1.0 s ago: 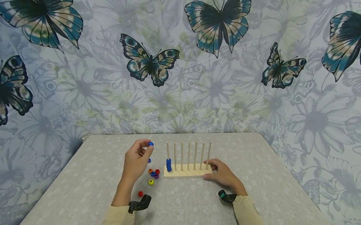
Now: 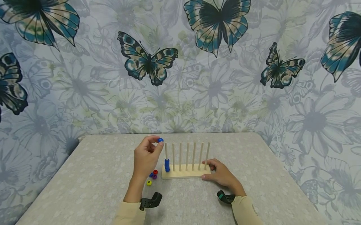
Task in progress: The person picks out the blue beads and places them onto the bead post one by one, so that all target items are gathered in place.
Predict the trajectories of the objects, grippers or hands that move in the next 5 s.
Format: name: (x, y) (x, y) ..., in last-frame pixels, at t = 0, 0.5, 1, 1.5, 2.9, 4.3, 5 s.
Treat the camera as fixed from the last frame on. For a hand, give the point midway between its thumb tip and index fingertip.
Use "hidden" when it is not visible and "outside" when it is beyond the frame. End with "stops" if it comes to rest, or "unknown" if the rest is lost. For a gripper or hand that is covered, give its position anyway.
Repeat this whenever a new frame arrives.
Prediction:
blue bead: (160, 141) (163, 140) (165, 141) (165, 140) (166, 142) (167, 158) (167, 158)

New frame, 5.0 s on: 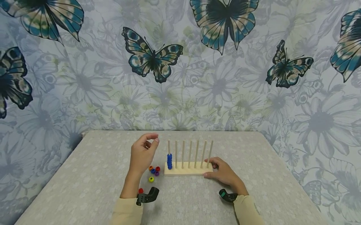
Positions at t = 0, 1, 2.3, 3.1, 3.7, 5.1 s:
left hand: (154, 137) (151, 149) (150, 166) (150, 171) stops

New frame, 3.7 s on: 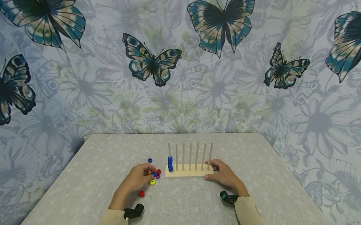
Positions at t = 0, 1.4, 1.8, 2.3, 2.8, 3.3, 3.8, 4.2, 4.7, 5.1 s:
blue bead: (155, 174) (154, 173) (155, 173) (155, 171) (154, 166) (153, 161) (152, 157) (152, 151) (154, 148) (157, 144)
left hand: (151, 174) (152, 174) (152, 173) (152, 172) (151, 167) (150, 161) (149, 157) (150, 152) (152, 148) (154, 144)

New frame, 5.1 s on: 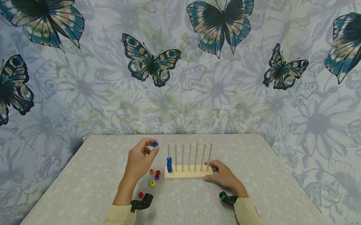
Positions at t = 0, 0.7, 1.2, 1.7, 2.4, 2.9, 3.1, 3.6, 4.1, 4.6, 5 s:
blue bead: (156, 144) (160, 139) (167, 139) (166, 139) (166, 140) (168, 141) (167, 141) (167, 140) (168, 142) stops
left hand: (153, 145) (157, 139) (164, 139) (164, 139) (164, 139) (165, 140) (164, 140) (165, 140) (166, 141) stops

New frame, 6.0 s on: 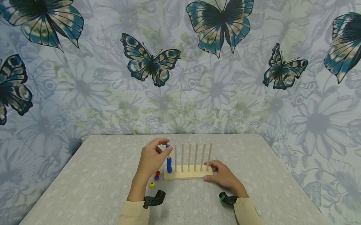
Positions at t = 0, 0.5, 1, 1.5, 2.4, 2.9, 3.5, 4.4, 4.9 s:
blue bead: (168, 146) (169, 156) stops
left hand: (166, 144) (164, 142) (157, 140) (143, 141) (144, 150) (144, 151) (146, 157) (146, 160) (146, 161)

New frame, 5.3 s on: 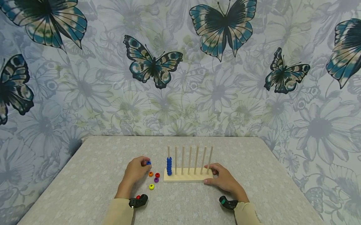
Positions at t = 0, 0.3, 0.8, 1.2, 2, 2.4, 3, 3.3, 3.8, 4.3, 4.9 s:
blue bead: (149, 163) (149, 163) (149, 163) (149, 163) (148, 160) (148, 153) (149, 144) (150, 143) (154, 140) (163, 143) (167, 145)
left hand: (146, 163) (146, 163) (146, 163) (146, 163) (146, 160) (145, 152) (147, 144) (148, 142) (153, 140) (161, 143) (165, 144)

